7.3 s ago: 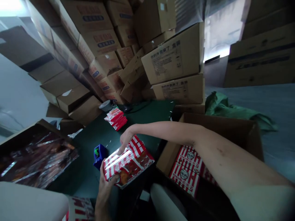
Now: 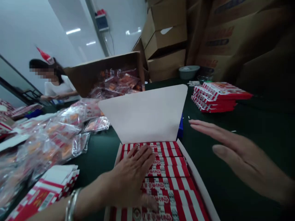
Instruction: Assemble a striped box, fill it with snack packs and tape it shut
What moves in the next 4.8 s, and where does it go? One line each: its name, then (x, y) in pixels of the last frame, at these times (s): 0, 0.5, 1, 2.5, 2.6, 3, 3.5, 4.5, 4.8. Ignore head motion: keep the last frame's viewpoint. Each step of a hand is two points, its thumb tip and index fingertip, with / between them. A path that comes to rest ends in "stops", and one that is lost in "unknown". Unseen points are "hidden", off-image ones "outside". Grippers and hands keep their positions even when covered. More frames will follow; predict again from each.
red and white striped box: (154, 169) (148, 171) (143, 172) (138, 189) (137, 189) (139, 193) (140, 202) (136, 215) (136, 216)

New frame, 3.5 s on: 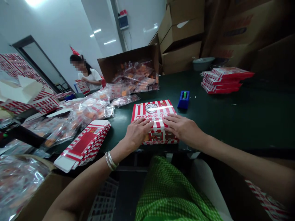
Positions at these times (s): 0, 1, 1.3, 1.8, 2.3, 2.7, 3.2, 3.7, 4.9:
red and white striped box: (155, 122) (154, 122) (154, 122) (155, 120) (156, 119) (154, 119) (153, 118) stops
left hand: (151, 128)/(153, 123) (142, 125)/(148, 124) (138, 128)/(143, 124) (136, 128)/(140, 126) (138, 131)/(141, 126) (138, 128)/(139, 126) (154, 129)/(155, 122) (157, 123)/(160, 119) (162, 122)/(164, 119)
right hand: (165, 126)/(163, 121) (166, 124)/(163, 119) (166, 124)/(164, 119) (168, 125)/(164, 119) (179, 124)/(175, 121) (174, 123)/(174, 126) (175, 128)/(171, 128) (176, 122)/(175, 121) (177, 121)/(174, 117)

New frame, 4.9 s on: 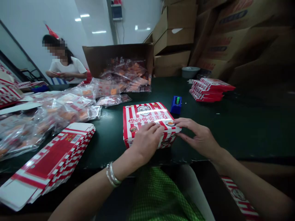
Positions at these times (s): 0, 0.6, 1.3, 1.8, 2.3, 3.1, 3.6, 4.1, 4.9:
red and white striped box: (149, 125) (150, 124) (148, 123) (144, 122) (142, 123) (139, 122) (142, 121) (141, 117) (142, 117)
left hand: (161, 132)/(163, 129) (156, 133)/(156, 132) (161, 128)/(157, 132) (155, 127)/(152, 130) (154, 128)/(152, 130) (149, 131)/(148, 134) (132, 133)/(135, 127) (137, 131)/(143, 127) (139, 133)/(144, 129)
right hand: (178, 133)/(176, 128) (174, 130)/(172, 129) (173, 134)/(175, 126) (168, 134)/(170, 127) (167, 130)/(169, 130) (159, 134)/(163, 121) (161, 134)/(158, 128) (163, 122)/(160, 120) (178, 108)/(185, 101)

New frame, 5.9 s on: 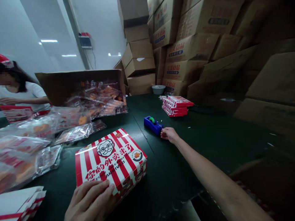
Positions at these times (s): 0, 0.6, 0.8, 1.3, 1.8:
piece of clear tape: (162, 128) (116, 186) (117, 181) (119, 182) hidden
left hand: (105, 200)/(112, 186) (106, 193)/(112, 185) (106, 190)/(114, 176) (114, 188)/(118, 183) (118, 179)/(118, 181)
right hand: (160, 126)/(160, 128) (118, 187)/(123, 192) (116, 182)/(121, 187) (119, 182)/(122, 185) (140, 206)/(135, 203)

